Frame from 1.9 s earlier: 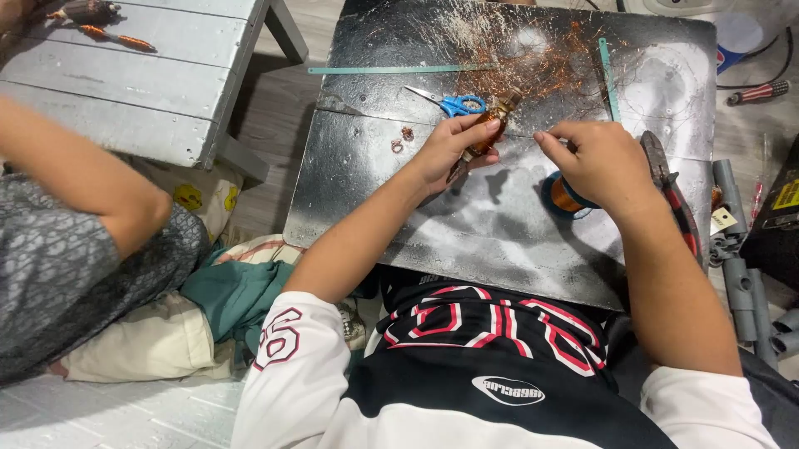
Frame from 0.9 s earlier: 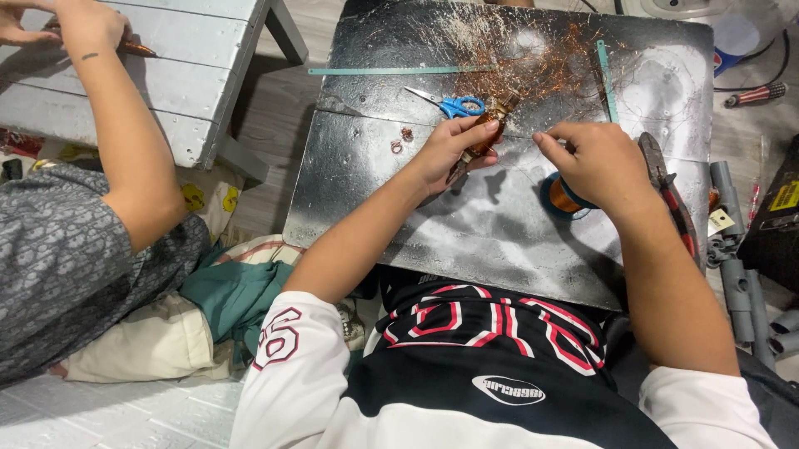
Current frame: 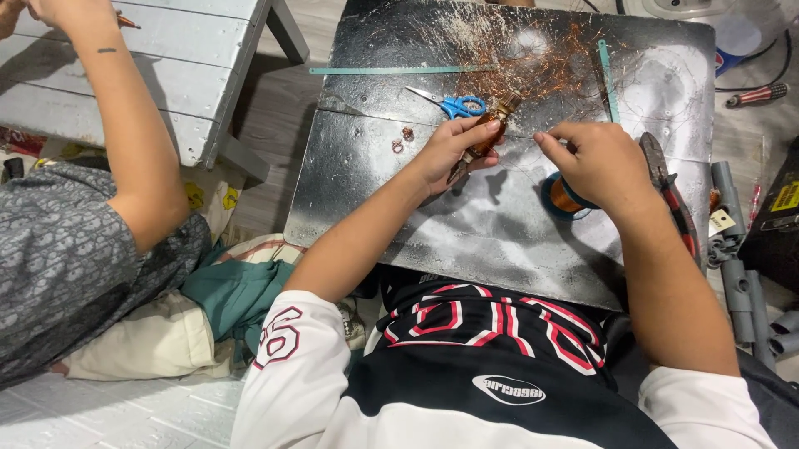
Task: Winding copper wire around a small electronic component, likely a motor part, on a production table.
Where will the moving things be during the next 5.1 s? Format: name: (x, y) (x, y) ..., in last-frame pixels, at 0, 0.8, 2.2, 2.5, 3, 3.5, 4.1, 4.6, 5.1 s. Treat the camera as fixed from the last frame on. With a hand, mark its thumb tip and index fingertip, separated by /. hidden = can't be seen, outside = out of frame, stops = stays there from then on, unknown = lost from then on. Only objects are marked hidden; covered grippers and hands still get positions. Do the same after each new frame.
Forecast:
blue spool of copper wire: (566, 196) (565, 196) (572, 217) (595, 197) (575, 212) (574, 216) (574, 211) (566, 212) (560, 213)
left hand: (495, 126)/(501, 134) (495, 127)/(501, 136) (488, 119)/(494, 123) (487, 119)/(494, 123) (491, 121)/(502, 124) (484, 107)/(503, 128) (502, 126)/(507, 128) (489, 116)/(503, 108) (500, 131)/(498, 132)
right hand: (544, 137)/(554, 144) (543, 137)/(552, 141) (532, 145)/(534, 136) (516, 164)/(515, 166) (535, 156)/(534, 154) (529, 157)/(529, 159) (534, 156)/(533, 154) (530, 153)/(529, 148) (528, 156)/(525, 154)

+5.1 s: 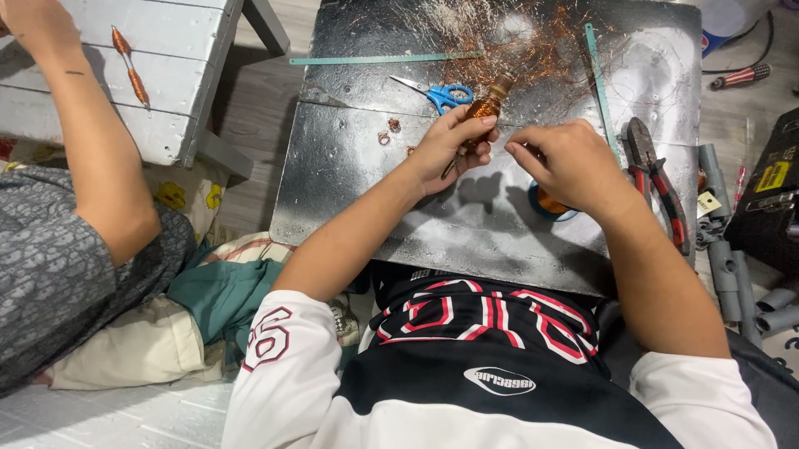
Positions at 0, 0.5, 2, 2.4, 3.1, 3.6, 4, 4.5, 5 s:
blue spool of copper wire: (552, 202) (549, 202) (544, 198) (536, 194) (536, 192) (544, 183) (544, 187) (548, 199) (549, 200)
left hand: (489, 120)/(488, 120) (489, 118)/(495, 118) (496, 121)/(497, 108) (477, 103)/(492, 113) (485, 118)/(491, 112) (479, 109)/(471, 116) (479, 110)/(468, 115) (474, 105)/(470, 108) (463, 102)/(483, 111)
right hand: (518, 144)/(515, 142) (519, 142)/(515, 139) (517, 147)/(516, 143) (515, 147)/(517, 149) (506, 146)/(529, 167) (541, 126)/(564, 147) (525, 139)/(531, 146) (512, 148)/(509, 138) (506, 149)/(515, 109)

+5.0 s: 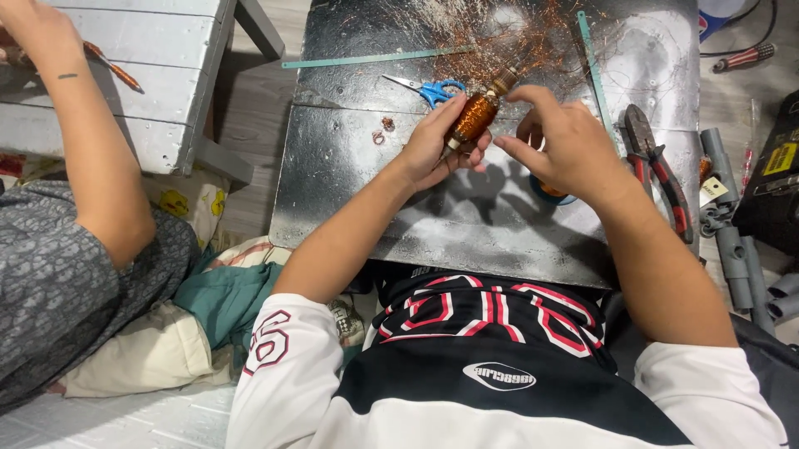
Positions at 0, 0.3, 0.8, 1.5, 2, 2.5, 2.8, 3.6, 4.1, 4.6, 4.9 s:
copper-wound motor armature: (474, 117) (477, 127) (483, 134) (484, 131) stops
blue spool of copper wire: (551, 191) (549, 191) (548, 193) (546, 192) (545, 190) (545, 186) (542, 186) (543, 186) (539, 185) stops
left hand: (461, 94)/(482, 103) (464, 96)/(492, 130) (486, 127)/(501, 134) (475, 112)/(471, 125) (490, 131)/(491, 134) (480, 111)/(496, 138) (479, 107)/(495, 134) (484, 117)/(487, 126) (488, 126)/(503, 128) (478, 111)/(474, 126) (488, 134)/(475, 129)
right hand: (505, 140)/(513, 99) (499, 153)/(506, 76) (507, 148)/(508, 93) (496, 149)/(508, 89) (493, 150)/(513, 93) (504, 151)/(511, 86) (502, 152)/(509, 97) (499, 149)/(512, 85) stops

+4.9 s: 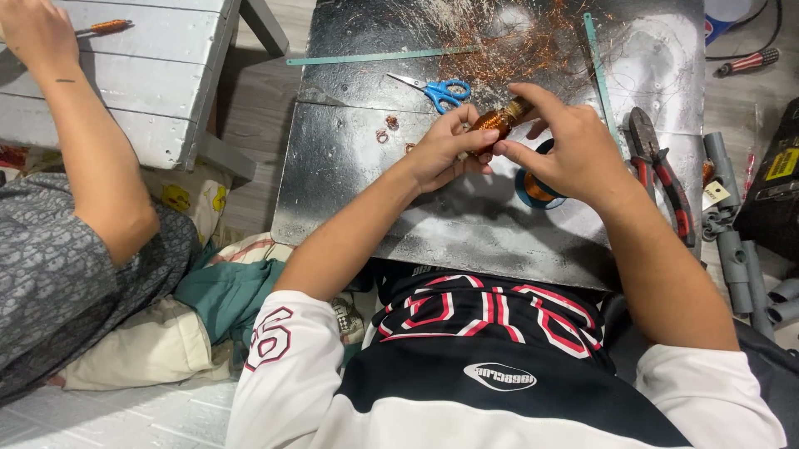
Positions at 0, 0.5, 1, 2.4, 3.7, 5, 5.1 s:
copper-wound motor armature: (491, 128) (492, 132) (485, 129) (488, 135) (488, 134) (476, 116) (476, 116)
left hand: (492, 134)/(479, 130) (490, 122)/(484, 133) (479, 112)/(491, 123) (493, 114)/(491, 130) (487, 106)/(492, 128) (469, 90)/(479, 104) (470, 91)/(479, 105)
right hand: (501, 149)/(513, 86) (504, 145)/(514, 91) (504, 154)/(511, 85) (504, 143)/(506, 95) (503, 141)/(508, 96) (529, 122)/(545, 125) (520, 122)/(537, 122)

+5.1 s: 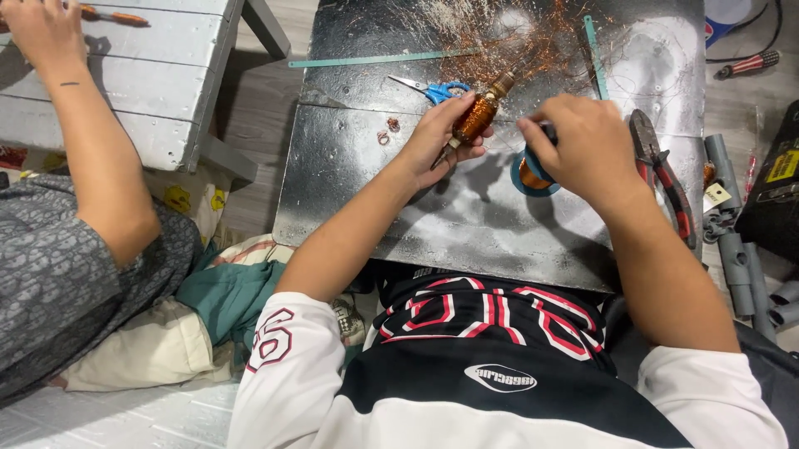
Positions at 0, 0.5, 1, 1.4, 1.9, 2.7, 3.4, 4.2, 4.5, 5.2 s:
copper-wound motor armature: (476, 117) (475, 115) (475, 119) (477, 119) (485, 125) (474, 117) (482, 120) (489, 130) (486, 128) (475, 119)
left hand: (470, 93)/(479, 107) (471, 93)/(478, 109) (470, 92)/(481, 109) (481, 108)/(488, 113) (481, 104)/(490, 110) (474, 97)/(475, 110) (473, 93)/(480, 113) (481, 105)/(487, 121) (492, 120)/(478, 127) (476, 102)/(476, 107)
right hand: (520, 124)/(536, 124) (527, 119)/(546, 133) (509, 145)/(500, 129) (508, 141)/(496, 114) (508, 146)/(497, 115) (512, 130)/(525, 126) (506, 144)/(512, 124) (507, 144)/(518, 144) (509, 129)/(523, 145) (502, 150)/(508, 150)

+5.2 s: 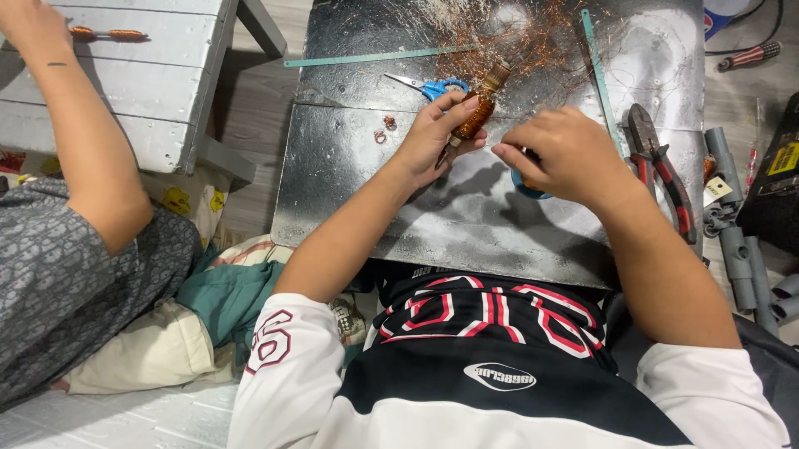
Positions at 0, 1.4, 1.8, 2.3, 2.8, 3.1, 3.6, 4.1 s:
blue spool of copper wire: (531, 181) (548, 179) (555, 179) (550, 189) stops
right hand: (501, 146)/(508, 146) (512, 122)/(525, 128) (526, 112)/(549, 121) (514, 138)/(507, 126) (515, 135)/(509, 117) (516, 133)/(511, 116) (516, 140)/(507, 123) (514, 141)/(510, 126)

